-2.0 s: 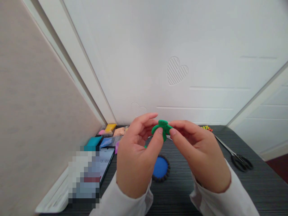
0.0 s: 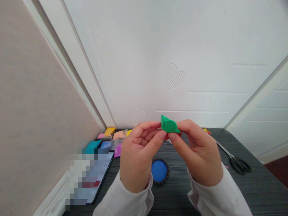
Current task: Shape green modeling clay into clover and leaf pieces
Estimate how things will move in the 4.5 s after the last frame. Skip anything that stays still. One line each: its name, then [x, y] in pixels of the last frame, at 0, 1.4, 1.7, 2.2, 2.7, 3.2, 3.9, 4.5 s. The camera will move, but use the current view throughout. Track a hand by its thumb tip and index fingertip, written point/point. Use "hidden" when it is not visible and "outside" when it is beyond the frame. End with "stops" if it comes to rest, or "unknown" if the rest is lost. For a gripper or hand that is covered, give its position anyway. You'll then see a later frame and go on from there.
green clay clover: [169, 125] [171, 138] [171, 136] [169, 131] [166, 134] [170, 128] [178, 125] [167, 139]
left hand: [164, 134]/[161, 123] [161, 140]/[164, 127] [164, 140]/[165, 128] [162, 139]/[161, 127] [159, 137]/[158, 130] [161, 144]/[163, 130] [166, 143]/[165, 134] [157, 133]/[161, 130]
right hand: [172, 137]/[167, 130] [175, 155]/[174, 140] [175, 151]/[172, 137] [172, 142]/[171, 132] [169, 145]/[168, 134] [173, 141]/[168, 132] [179, 138]/[174, 130] [171, 153]/[170, 141]

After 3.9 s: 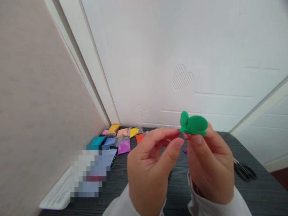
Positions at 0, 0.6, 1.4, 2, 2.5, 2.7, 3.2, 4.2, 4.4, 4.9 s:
green clay clover: [192, 125] [181, 137] [174, 140] [182, 145] [179, 141] [171, 142] [165, 143] stops
left hand: [179, 142]/[179, 132] [172, 131]/[176, 129] [166, 134]/[172, 130] [177, 143]/[172, 134] [168, 138]/[172, 122] [172, 140]/[166, 122] [168, 140]/[163, 126] [169, 140]/[165, 125] [168, 140]/[164, 125] [166, 139]/[163, 127]
right hand: [192, 138]/[188, 129] [184, 152]/[185, 139] [187, 157]/[190, 150] [189, 160]/[202, 138] [188, 153]/[193, 136] [183, 155]/[183, 137] [175, 151]/[171, 135] [175, 149]/[171, 138] [175, 150]/[169, 138] [179, 151]/[171, 135]

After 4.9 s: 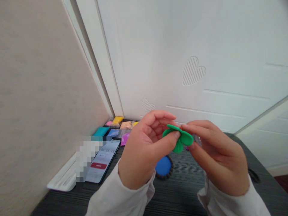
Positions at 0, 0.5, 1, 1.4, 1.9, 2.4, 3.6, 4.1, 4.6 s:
green clay clover: [179, 136] [198, 149] [204, 150] [195, 143] [192, 136] [181, 126] [185, 128] [185, 127] [188, 128]
left hand: [179, 133]/[176, 120] [188, 153]/[201, 145] [195, 160]/[204, 149] [181, 147]/[200, 134] [180, 144]/[196, 129] [178, 129]/[179, 120] [181, 133]/[186, 125] [182, 132]/[185, 124] [181, 131]/[183, 120]
right hand: [191, 146]/[185, 129] [207, 153]/[213, 142] [208, 152]/[220, 146] [199, 149]/[204, 139] [197, 147]/[200, 134] [192, 137]/[189, 122] [192, 136]/[186, 124] [191, 135]/[185, 124] [193, 132]/[190, 121]

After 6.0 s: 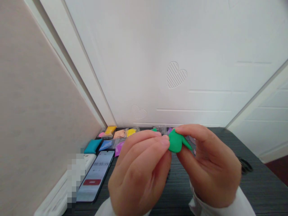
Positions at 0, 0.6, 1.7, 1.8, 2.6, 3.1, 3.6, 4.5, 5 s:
green clay clover: [177, 141] [173, 134] [174, 147] [174, 148] [174, 146] [175, 144] [175, 143] [173, 136] [173, 135]
left hand: [165, 151]/[175, 145] [162, 138]/[160, 126] [164, 154]/[169, 142] [163, 156]/[168, 144] [160, 154]/[166, 142] [161, 152]/[167, 141] [162, 147]/[166, 141] [161, 141]/[162, 133] [163, 143]/[167, 132]
right hand: [177, 146]/[177, 132] [174, 137]/[171, 131] [174, 145]/[170, 146] [174, 146]/[170, 146] [176, 145]/[173, 146] [175, 143]/[171, 143] [177, 142]/[171, 140] [177, 138]/[172, 132] [177, 137]/[172, 130]

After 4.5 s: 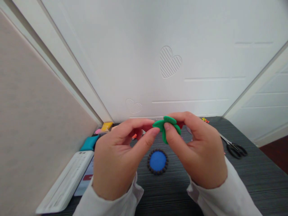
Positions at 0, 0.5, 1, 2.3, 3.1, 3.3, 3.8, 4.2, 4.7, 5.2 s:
green clay clover: [166, 127] [166, 125] [167, 126] [157, 121] [161, 124] [161, 127] [165, 132] [167, 129] [169, 126] [167, 124]
left hand: [153, 133]/[153, 124] [155, 134]/[159, 123] [154, 133]/[158, 124] [147, 125]/[147, 115] [151, 143]/[156, 126] [153, 144]/[163, 134] [152, 148]/[165, 139] [154, 146]/[160, 132] unknown
right hand: [170, 128]/[164, 122] [170, 127]/[164, 120] [169, 127]/[166, 122] [164, 130]/[156, 116] [166, 130]/[158, 123] [165, 134]/[158, 129] [168, 139]/[161, 130] [169, 135]/[161, 127] [172, 133]/[168, 128] [168, 133]/[166, 129]

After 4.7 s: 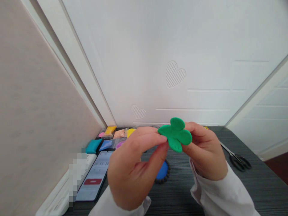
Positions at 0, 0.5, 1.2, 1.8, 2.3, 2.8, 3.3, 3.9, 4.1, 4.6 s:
green clay clover: [176, 134] [174, 133] [159, 130] [166, 156] [164, 167] [167, 167] [166, 167] [166, 163] [163, 163] [142, 155]
right hand: [178, 140]/[174, 136] [174, 140]/[173, 137] [164, 139]/[163, 125] [173, 155]/[171, 148] [168, 172]/[166, 165] [170, 170]/[171, 170] [170, 169]/[171, 166] [171, 166]/[171, 162] [169, 169]/[165, 163] [179, 161]/[176, 156]

